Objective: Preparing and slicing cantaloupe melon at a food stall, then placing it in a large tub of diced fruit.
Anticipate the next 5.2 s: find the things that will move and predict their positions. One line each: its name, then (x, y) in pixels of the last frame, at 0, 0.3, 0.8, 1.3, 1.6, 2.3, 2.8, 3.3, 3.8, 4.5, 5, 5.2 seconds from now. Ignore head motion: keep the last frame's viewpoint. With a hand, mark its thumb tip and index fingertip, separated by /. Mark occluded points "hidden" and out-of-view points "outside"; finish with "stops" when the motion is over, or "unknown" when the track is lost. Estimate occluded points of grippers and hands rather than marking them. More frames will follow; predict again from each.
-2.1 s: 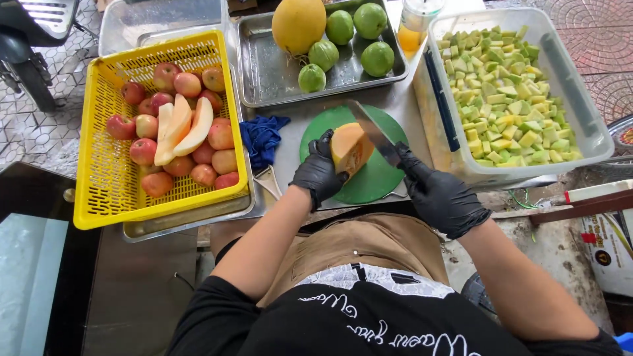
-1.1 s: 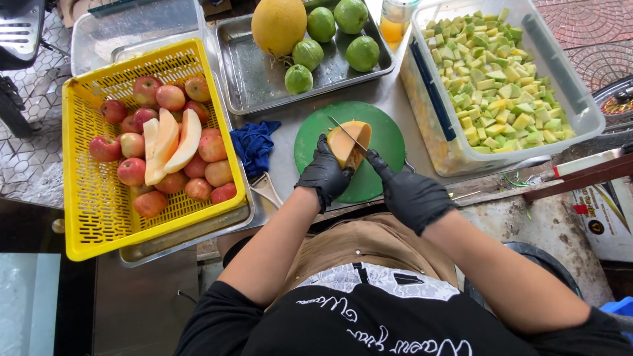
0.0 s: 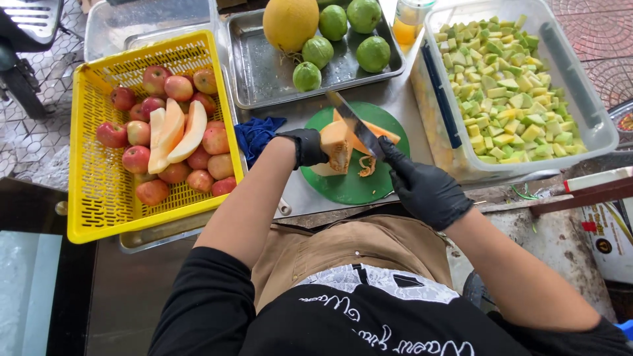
kitchen knife with black handle: (364, 133) (348, 140) (347, 154) (348, 164) (353, 155) (345, 167) (351, 164) (345, 172) (351, 168) (393, 155) (332, 171) (326, 174)
cantaloupe wedge, pale orange: (332, 148) (332, 150) (326, 149) (313, 139) (304, 137) (300, 140) (294, 147) (314, 185) (314, 196) (318, 159) (319, 126) (321, 127)
cantaloupe wedge with seeds: hidden hidden (342, 127) (345, 120) (339, 108) stops
left hand: (327, 162)/(316, 154) (327, 162)/(318, 153) (324, 161)/(317, 152) (319, 139)/(318, 122) (300, 125)/(298, 119) (320, 146)/(293, 132) (286, 137)/(278, 126) (307, 156)/(326, 161) (310, 165)/(326, 174) (304, 135)/(322, 136) (291, 100)/(318, 100) (301, 98)/(320, 99)
right hand: (393, 178)/(382, 137) (389, 178)/(366, 142) (371, 184)/(348, 156) (371, 189)/(354, 165) (382, 187)/(369, 159) (368, 205)/(354, 173) (368, 191)/(362, 167) (375, 203)/(361, 181) (377, 196)/(357, 177) (414, 203)/(413, 176) (361, 201)/(361, 162) (357, 198)/(357, 156)

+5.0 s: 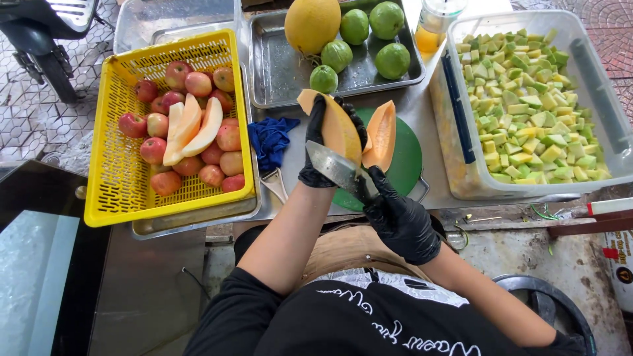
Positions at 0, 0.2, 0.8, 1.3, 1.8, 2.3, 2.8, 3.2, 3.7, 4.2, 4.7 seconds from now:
kitchen knife with black handle: (346, 175) (340, 178) (332, 161) (336, 158) (326, 164) (324, 165) (323, 149) (321, 147) (325, 168) (325, 156) (336, 133)
cantaloupe wedge, pale orange: (336, 129) (338, 130) (341, 127) (346, 136) (335, 145) (338, 156) (339, 165) (336, 166) (336, 173) (336, 180) (338, 190)
narrow yellow melon rind strip: hidden hidden hidden hidden hidden hidden (353, 166) (346, 160) (347, 171) (361, 177) (387, 183)
left hand: (310, 101)/(337, 102) (319, 99)/(339, 101) (325, 103)/(349, 100) (331, 110)/(365, 98) (316, 116)/(361, 102) (316, 112)/(331, 86) (328, 120)/(343, 95) (327, 126)/(343, 98) (332, 128)/(346, 100) (330, 141)/(351, 105) (342, 147)/(355, 128)
right hand: (373, 206)/(376, 167) (370, 204)/(372, 162) (363, 186)/(362, 152) (371, 186)/(367, 143) (368, 192)/(365, 146) (368, 196)/(360, 150) (362, 179)/(355, 147) (370, 180)/(353, 139) (360, 202)/(360, 145) (364, 188)/(359, 142) (366, 178)/(363, 130)

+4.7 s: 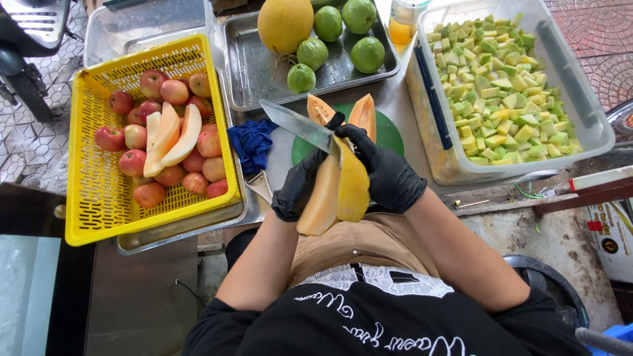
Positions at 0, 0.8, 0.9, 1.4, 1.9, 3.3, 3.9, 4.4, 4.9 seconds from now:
kitchen knife with black handle: (315, 133) (385, 107) (388, 114) (413, 88) (316, 191) (305, 181) (301, 151) (307, 140) (391, 81)
cantaloupe wedge, pale orange: (321, 190) (298, 166) (292, 165) (301, 160) (301, 152) (305, 168) (304, 174) (305, 182) (260, 176)
narrow yellow melon rind strip: (352, 181) (378, 149) (388, 151) stops
curved yellow melon rind strip: hidden hidden hidden hidden hidden hidden (327, 173) (332, 178) (377, 137)
left hand: (321, 147)/(333, 127) (321, 132)/(339, 120) (319, 130)/(338, 118) (271, 155)/(288, 144) (268, 158)/(284, 147) (297, 127)/(320, 105) (303, 133)/(325, 114) (301, 139)/(328, 115) (249, 134)/(278, 135)
right hand: (348, 176)/(341, 128) (390, 141)/(390, 116) (397, 146)/(393, 115) (407, 122)/(421, 88) (351, 212)/(335, 176) (346, 200)/(333, 160) (343, 175)/(334, 145) (347, 170)/(339, 131) (398, 129)/(398, 104)

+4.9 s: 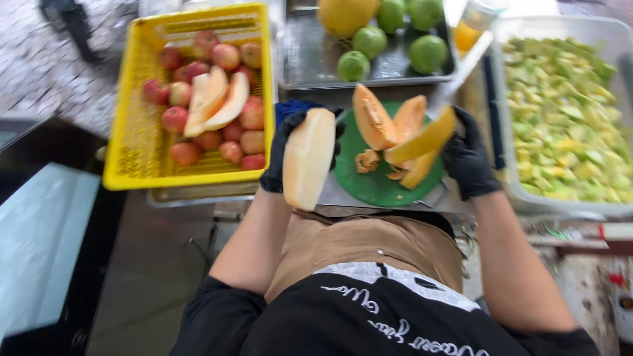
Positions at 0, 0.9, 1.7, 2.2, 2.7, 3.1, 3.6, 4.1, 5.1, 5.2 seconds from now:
kitchen knife with black handle: (453, 84) (453, 125) (455, 123) (489, 125) (486, 166) (490, 159) (396, 174) (378, 182) (364, 182) (365, 170)
cantaloupe wedge, pale orange: (309, 158) (201, 92) (191, 82) stops
cantaloupe wedge, deep orange: (408, 124) (408, 124) (408, 124) (416, 131) (423, 132) (434, 81) (424, 114) (399, 126) (404, 141) (403, 138)
curved yellow melon rind strip: (423, 140) (436, 157) (432, 144) (442, 140) stops
left hand: (300, 113)/(329, 119) (193, 59)/(187, 57) (353, 87)/(334, 95) (417, 108)/(400, 76) (432, 129)/(415, 98) (408, 58)/(405, 56) (381, 65)/(412, 76) (349, 75)/(383, 80) (365, 78)/(408, 79) (367, 77)/(413, 84)
right hand: (448, 136)/(454, 110) (458, 164)/(463, 138) (463, 145)/(472, 115) (480, 164)/(514, 126) (477, 210)/(505, 176) (477, 207)/(486, 170) (423, 203)/(432, 157) (406, 204)/(411, 158) (410, 203)/(412, 156) (413, 202)/(410, 156)

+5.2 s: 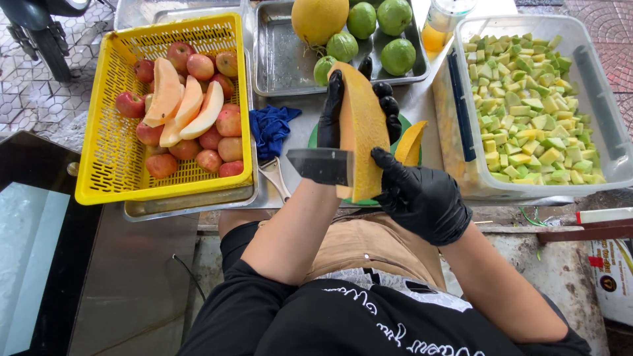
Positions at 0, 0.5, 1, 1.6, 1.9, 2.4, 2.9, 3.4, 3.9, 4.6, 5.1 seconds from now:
kitchen knife with black handle: (336, 167) (343, 165) (354, 161) (356, 148) (358, 136) (380, 118) (415, 116) (339, 179) (332, 174) (352, 164) (349, 175)
cantaloupe wedge, deep orange: (360, 129) (365, 140) (368, 153) (360, 163) (358, 165) (356, 181) (322, 142) (332, 134) (340, 139) (353, 149) (355, 152)
wide yellow melon rind strip: hidden hidden (385, 163) (382, 161) (383, 163) (397, 159) (391, 146) (396, 119) stops
left hand: (331, 77)/(376, 81) (346, 90)/(386, 73) (365, 104)/(398, 96) (364, 145)/(374, 139) (351, 148)/(367, 145) (366, 148)/(376, 147) (293, 104)/(320, 106) (289, 105)/(313, 104) (311, 105)/(333, 104) (356, 109)/(378, 113) (348, 106)/(377, 109)
right hand: (386, 196)/(377, 150) (386, 195)/(383, 151) (390, 202)/(395, 135) (394, 173)/(393, 130) (399, 167)/(399, 122) (398, 138)/(394, 106) (410, 137)/(410, 110) (369, 202)/(361, 163) (370, 201)/(361, 162) (382, 194)/(378, 156) (380, 207)/(378, 155)

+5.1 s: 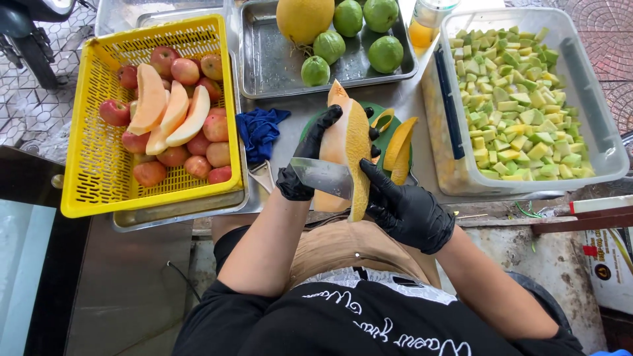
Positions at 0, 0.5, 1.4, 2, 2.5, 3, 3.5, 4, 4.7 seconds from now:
kitchen knife with black handle: (336, 179) (329, 174) (320, 161) (331, 146) (360, 146) (362, 144) (367, 151) (337, 165) (372, 140)
cantaloupe wedge, deep orange: (341, 156) (335, 160) (326, 170) (334, 177) (326, 186) (317, 187) (318, 180) (324, 189) (323, 172)
long melon rind strip with pale underside: (358, 161) (345, 160) (342, 163) (357, 161) (401, 130) (391, 141) (370, 154) stops
left hand: (332, 110)/(362, 112) (326, 115)/(358, 117) (325, 122)/(339, 103) (324, 133)/(339, 115) (327, 164)/(339, 147) (324, 164)/(334, 164) (323, 171)/(332, 151) (330, 184)/(336, 163) (323, 164)/(334, 147)
right hand: (369, 210)/(364, 158) (364, 202)/(359, 155) (358, 193)/(351, 150) (360, 190)/(365, 138) (382, 150)/(372, 173) (378, 142)/(381, 169) (383, 151)/(377, 176) (352, 189)/(354, 152) (383, 145)/(377, 167)

